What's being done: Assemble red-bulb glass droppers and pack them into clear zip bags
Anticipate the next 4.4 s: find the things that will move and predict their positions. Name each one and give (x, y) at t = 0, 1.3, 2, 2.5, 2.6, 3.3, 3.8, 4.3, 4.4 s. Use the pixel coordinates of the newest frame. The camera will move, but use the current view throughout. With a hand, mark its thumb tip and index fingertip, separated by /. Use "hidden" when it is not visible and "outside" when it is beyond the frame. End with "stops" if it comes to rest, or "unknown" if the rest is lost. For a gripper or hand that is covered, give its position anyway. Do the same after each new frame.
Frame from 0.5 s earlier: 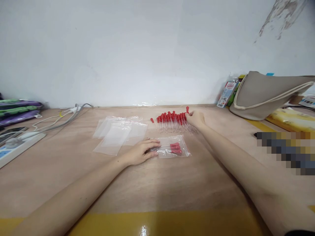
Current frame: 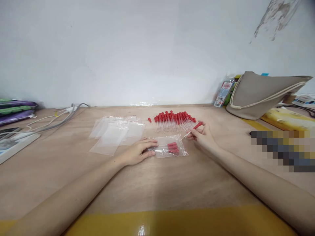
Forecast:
red-bulb glass dropper: (192, 130) (166, 144) stops
red-bulb glass dropper: hidden hidden hidden hidden (187, 118) (189, 134) (184, 139) (177, 143) (177, 143)
right hand: (190, 129)/(198, 122) (177, 141)/(174, 141) (186, 119)/(188, 119) (185, 119)/(187, 119) (185, 117)/(186, 118) (187, 131)/(192, 127) (187, 134)/(189, 133) (182, 145)/(183, 141) (182, 145)/(183, 142)

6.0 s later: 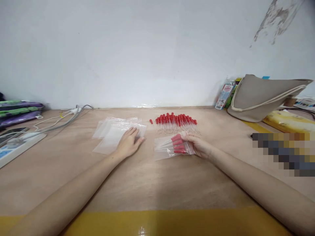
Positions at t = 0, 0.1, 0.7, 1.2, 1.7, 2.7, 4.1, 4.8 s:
clear zip bag: (174, 147) (174, 147) (145, 127) (140, 128) stops
clear zip bag: (134, 132) (134, 132) (125, 117) (166, 150) (165, 151) (164, 149) (166, 148) (166, 148)
red-bulb glass dropper: hidden hidden hidden hidden hidden hidden (188, 119) (177, 144)
left hand: (144, 138)/(141, 133) (143, 139)/(141, 136) (122, 121)/(126, 115) (151, 162)/(162, 154) unknown
right hand: (181, 138)/(176, 139) (181, 138)/(175, 138) (152, 127)/(151, 124) (173, 135)/(172, 139) (179, 152)/(176, 149) (186, 168)/(175, 156) (183, 121)/(186, 112) (182, 146)/(183, 142)

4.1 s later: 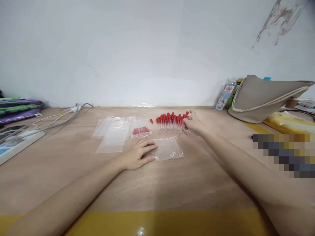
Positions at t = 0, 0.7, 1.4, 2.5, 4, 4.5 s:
red-bulb glass dropper: (189, 119) (177, 144) (167, 149) (166, 153) stops
red-bulb glass dropper: hidden hidden hidden hidden (193, 131) (178, 143)
right hand: (183, 121)/(186, 112) (183, 146)/(183, 142) (176, 146)/(174, 144) (183, 125)/(182, 124) (195, 124)/(199, 122) (184, 141)/(186, 139)

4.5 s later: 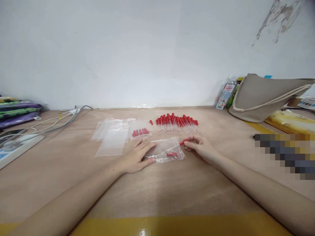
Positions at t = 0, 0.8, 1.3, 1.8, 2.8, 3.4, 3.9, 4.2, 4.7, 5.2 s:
red-bulb glass dropper: (179, 145) (168, 153) (168, 155) (168, 155) (168, 154) hidden hidden hidden hidden hidden
red-bulb glass dropper: hidden hidden hidden hidden (176, 146) (166, 151) stops
red-bulb glass dropper: hidden hidden hidden hidden hidden hidden hidden hidden (187, 132) (178, 141)
left hand: (155, 160)/(159, 144) (156, 160)/(158, 150) (154, 158)/(154, 156) (155, 160)/(159, 151) (155, 160)/(159, 147) (155, 160)/(159, 147) (155, 160)/(160, 151) unknown
right hand: (184, 142)/(187, 140) (180, 150)/(177, 150) (178, 123)/(180, 125) unknown

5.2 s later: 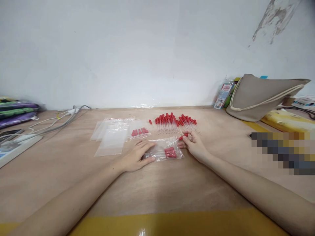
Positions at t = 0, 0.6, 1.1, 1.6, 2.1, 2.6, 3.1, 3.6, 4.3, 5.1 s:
clear zip bag: (165, 149) (163, 148) (165, 149) (165, 149) (165, 149) (165, 149) (164, 149) (164, 149) (163, 149) (164, 125)
red-bulb glass dropper: (177, 140) (164, 146) (163, 147) (163, 147) (163, 147) (164, 147) hidden hidden hidden hidden
red-bulb glass dropper: hidden hidden hidden (185, 123) (188, 135) (180, 139) (167, 144) (164, 143) (162, 144) hidden
left hand: (154, 159)/(158, 145) (155, 159)/(158, 145) (154, 159)/(159, 147) (155, 159)/(159, 148) (154, 159)/(159, 148) (154, 160)/(159, 147) (155, 159)/(158, 145) (154, 159)/(158, 145) (154, 159)/(158, 145) (131, 137)/(122, 132)
right hand: (181, 136)/(184, 134) (176, 145)/(174, 140) (181, 129)/(181, 124) (180, 124)/(181, 122) (187, 135)/(191, 125) (183, 136)/(186, 134) (173, 141)/(173, 139) (173, 142)/(169, 142) (171, 142)/(168, 144) (174, 121)/(172, 121)

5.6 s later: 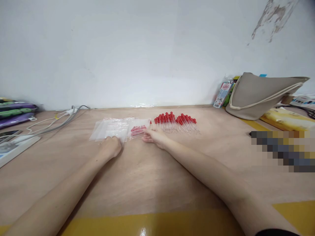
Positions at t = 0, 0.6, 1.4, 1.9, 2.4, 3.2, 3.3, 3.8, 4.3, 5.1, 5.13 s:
clear zip bag: (110, 144) (165, 154) (167, 152) stops
red-bulb glass dropper: hidden hidden (189, 132) (191, 138) (182, 143) (176, 148) (174, 151) (170, 154) (170, 154) (167, 159) (167, 159)
left hand: (119, 139)/(116, 143) (159, 165)/(165, 152) (157, 162)/(162, 151) unknown
right hand: (144, 131)/(147, 134) (180, 125)/(181, 127) (185, 132)/(191, 122) (186, 138)/(196, 124) (186, 137)/(187, 137) (181, 150)/(179, 148) (179, 152)/(176, 149) (177, 149)/(177, 147) (178, 147)/(182, 148) stops

